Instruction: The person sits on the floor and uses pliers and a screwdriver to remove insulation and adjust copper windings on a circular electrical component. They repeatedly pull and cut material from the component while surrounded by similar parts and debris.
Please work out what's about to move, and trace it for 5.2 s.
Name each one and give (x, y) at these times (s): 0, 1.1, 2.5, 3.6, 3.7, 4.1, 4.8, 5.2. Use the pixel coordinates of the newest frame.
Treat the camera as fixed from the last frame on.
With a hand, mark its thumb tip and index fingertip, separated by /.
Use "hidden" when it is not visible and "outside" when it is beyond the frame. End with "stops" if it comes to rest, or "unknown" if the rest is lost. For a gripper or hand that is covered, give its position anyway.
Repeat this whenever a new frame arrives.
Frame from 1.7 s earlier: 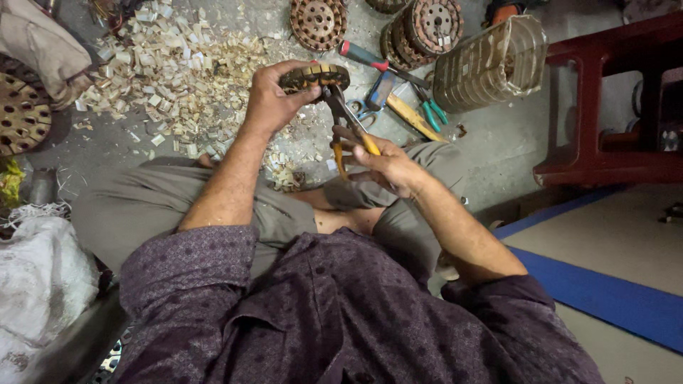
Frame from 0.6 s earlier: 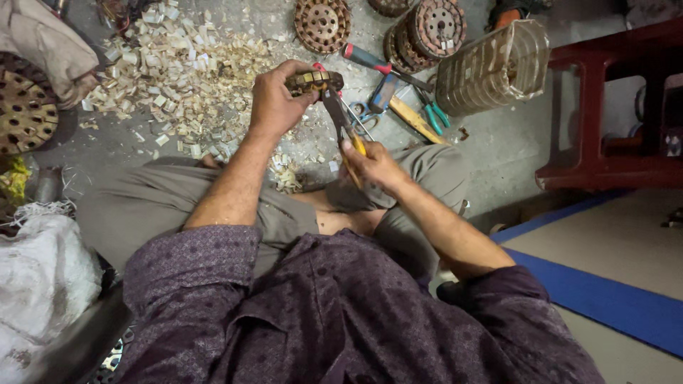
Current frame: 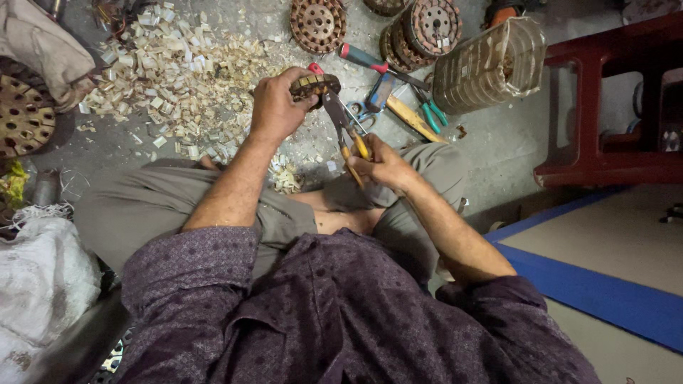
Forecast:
yellow-handled pliers: (346, 131) (332, 122) (341, 140) (342, 135) (343, 135) (357, 132) (348, 139) (338, 147)
right hand: (349, 159)/(351, 156) (344, 150)/(330, 139) (346, 147)/(339, 164) (351, 157)/(333, 154) (356, 159)/(337, 147) (369, 151)/(348, 139) (342, 155)/(347, 166) (352, 159)/(338, 166)

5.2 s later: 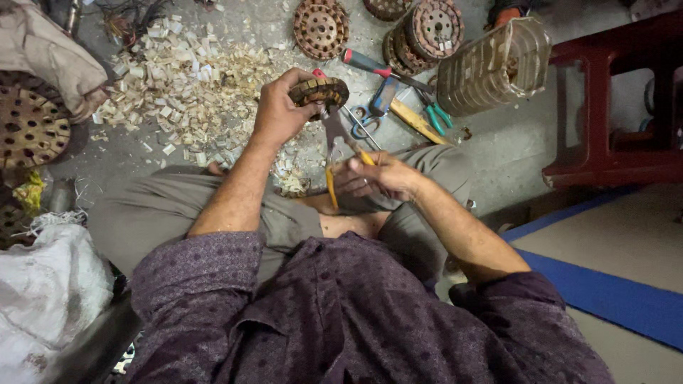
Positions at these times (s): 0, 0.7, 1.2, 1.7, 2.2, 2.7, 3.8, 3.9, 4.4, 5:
yellow-handled pliers: (340, 149) (325, 144) (346, 137) (354, 143) (351, 142) (353, 134) (358, 141) (359, 143) (350, 140) (346, 143)
left hand: (322, 108)/(315, 81) (324, 99)/(311, 73) (320, 107)/(320, 83) (322, 110)/(326, 87) (330, 106)/(323, 80) (325, 104)/(318, 83) (329, 114)/(329, 88) (329, 113)/(329, 87) (327, 108)/(326, 84) (325, 106)/(321, 84)
right hand: (354, 161)/(341, 169) (330, 166)/(312, 155) (352, 157)/(338, 143) (355, 153)/(352, 154) (344, 160)/(350, 173) (352, 164)/(351, 157) (368, 159)/(353, 150) (363, 158)/(355, 150) (342, 154)/(354, 173) (353, 166)/(336, 172)

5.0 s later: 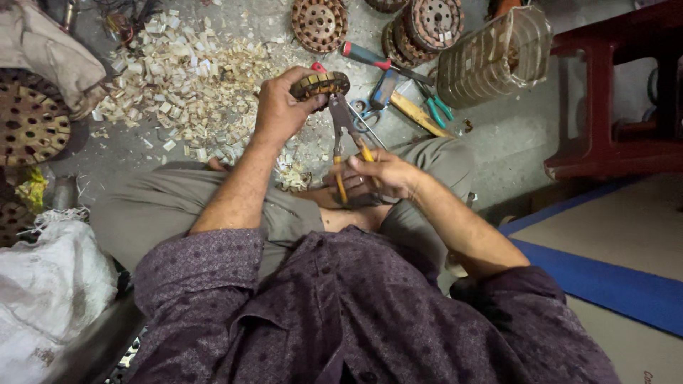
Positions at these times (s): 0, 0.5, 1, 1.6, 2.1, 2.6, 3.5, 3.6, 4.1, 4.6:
round slotted stator with copper windings: (319, 86) (319, 94) (323, 102) (323, 86) (319, 88) (322, 98) (308, 90) (311, 89) (277, 82) (261, 69)
yellow-handled pliers: (346, 138) (347, 136) (350, 146) (358, 131) (343, 143) (359, 139) (341, 130) (344, 132) (329, 149) (304, 152)
teal-handled needle-nose pliers: (435, 105) (435, 105) (435, 105) (435, 105) (435, 105) (435, 105) (435, 105) (435, 105) (435, 105) (430, 85)
left hand: (324, 100)/(319, 78) (322, 104)/(322, 82) (323, 107)/(327, 89) (325, 104)/(321, 77) (323, 103)/(317, 74) (324, 111)/(330, 88) (313, 106)/(311, 79) (314, 106)/(311, 79) (291, 86)/(263, 57) (242, 54)/(251, 50)
right hand: (353, 160)/(336, 167) (359, 156)/(346, 143) (355, 154)/(351, 174) (357, 143)/(354, 162) (356, 164)/(335, 153) (372, 159)/(354, 145) (341, 150)/(349, 164) (341, 152)/(345, 171) (325, 167)/(327, 169) (415, 99)/(427, 98)

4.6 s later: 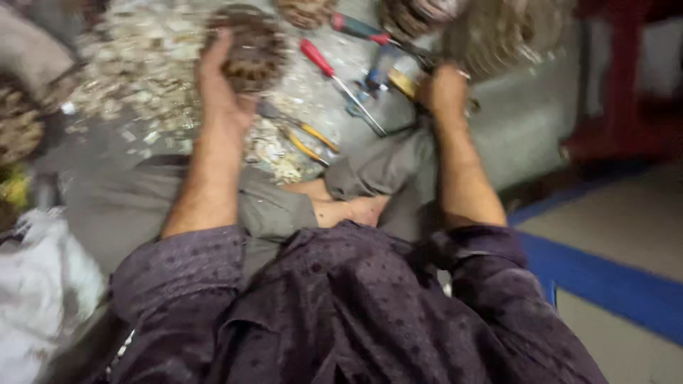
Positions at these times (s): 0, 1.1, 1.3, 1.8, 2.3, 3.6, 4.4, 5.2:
round slotted stator with copper windings: (245, 50) (259, 57) (274, 59) (288, 65) (296, 74) (299, 75) (293, 85) (286, 64)
teal-handled needle-nose pliers: (429, 66) (324, 129) (319, 118) (319, 128) (323, 143) (334, 130) (324, 137) (340, 136)
left hand: (223, 33)/(234, 29) (264, 47)/(237, 29) (275, 52)/(249, 31) (290, 64)/(273, 36) (294, 74)/(288, 44) (310, 78)/(284, 43) (292, 72)/(273, 48) (288, 62)/(269, 44)
right hand: (413, 80)/(425, 79) (326, 129)/(324, 145) (322, 117)/(318, 134) (337, 117)/(332, 153) (342, 126)/(349, 170) (337, 132)/(348, 158) (341, 127)/(348, 162) (342, 145)/(338, 152)

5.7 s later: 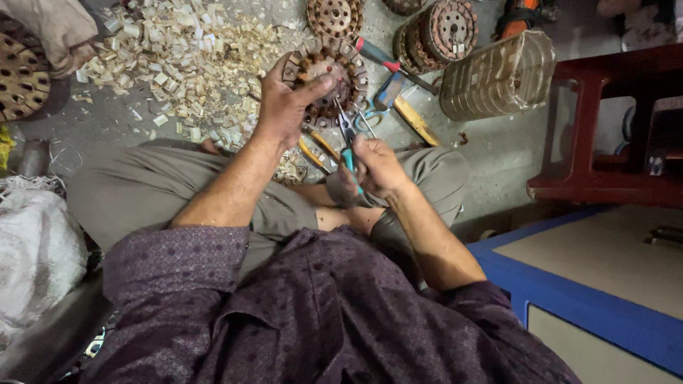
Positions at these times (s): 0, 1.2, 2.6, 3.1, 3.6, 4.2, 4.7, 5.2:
round slotted stator with copper windings: (326, 81) (308, 82) (327, 91) (335, 96) (325, 83) (322, 82) (331, 93) (337, 107)
teal-handled needle-nose pliers: (349, 144) (333, 146) (353, 142) (351, 160) (343, 148) (370, 141) (361, 147) (356, 160)
left hand: (329, 82)/(317, 56) (311, 75)/(286, 57) (337, 89)/(308, 61) (332, 92)/(326, 73) (325, 84)/(326, 69) (323, 79)/(320, 71) (335, 96)/(334, 80) (337, 104)/(339, 91)
right hand: (359, 138)/(362, 169) (342, 134)/(336, 162) (349, 147)/(356, 160) (365, 153)/(350, 188) (352, 135)/(337, 173) (366, 155)/(363, 158) (359, 148)/(361, 171) (363, 163)/(359, 189)

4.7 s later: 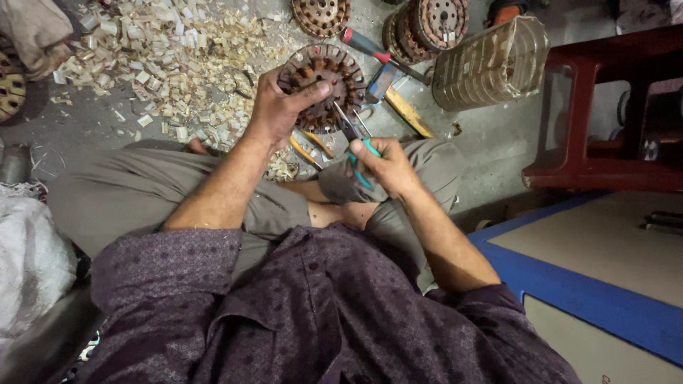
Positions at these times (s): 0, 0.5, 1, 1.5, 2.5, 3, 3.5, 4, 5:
round slotted stator with copper windings: (322, 87) (329, 102) (312, 96) (309, 77) (317, 81) (327, 91) (332, 95) (316, 84) (321, 85)
teal-handled needle-nose pliers: (354, 142) (351, 155) (336, 150) (329, 152) (344, 139) (343, 151) (346, 159) (339, 143) (339, 149)
left hand: (326, 90)/(325, 74) (329, 99)/(331, 85) (315, 79)/(313, 74) (310, 72)/(299, 66) (319, 81)/(310, 70) (326, 92)/(324, 80) (328, 94)/(329, 84) (317, 79)/(293, 72) (326, 90)/(315, 78)
right hand: (353, 143)/(356, 167) (357, 158)/(354, 185) (343, 153)/(338, 181) (331, 156)/(321, 171) (340, 140)/(340, 163) (351, 153)/(343, 188) (361, 157)/(352, 191) (335, 147)/(334, 164) (352, 148)/(338, 170)

